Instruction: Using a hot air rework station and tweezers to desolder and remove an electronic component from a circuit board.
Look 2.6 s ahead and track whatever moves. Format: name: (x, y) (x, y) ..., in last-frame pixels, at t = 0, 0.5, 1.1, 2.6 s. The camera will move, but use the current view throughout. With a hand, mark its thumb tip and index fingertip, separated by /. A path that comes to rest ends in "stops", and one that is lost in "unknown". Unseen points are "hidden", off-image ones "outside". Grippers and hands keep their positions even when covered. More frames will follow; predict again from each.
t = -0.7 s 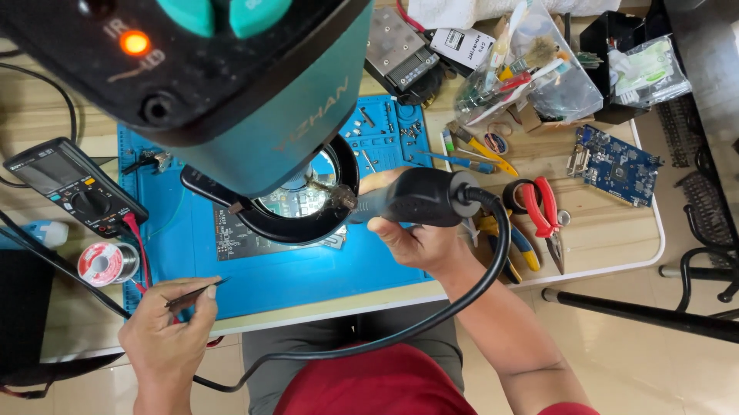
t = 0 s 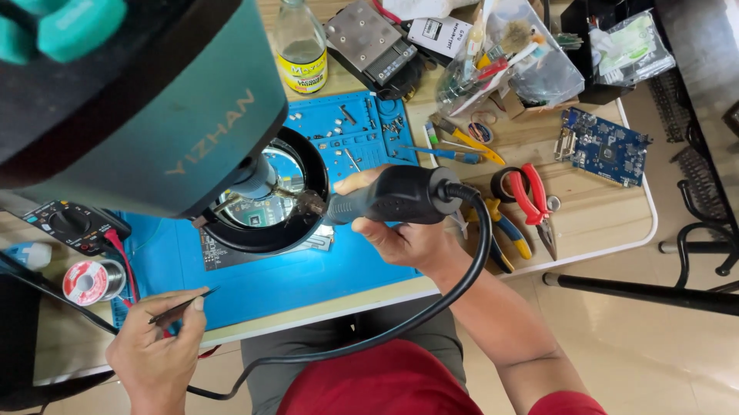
black hot air gun handpiece: (388, 197) (389, 197) (388, 195) (406, 190)
right hand: (358, 226)/(347, 202) (358, 227)/(347, 202) (359, 225)/(349, 202) (366, 225)/(374, 184)

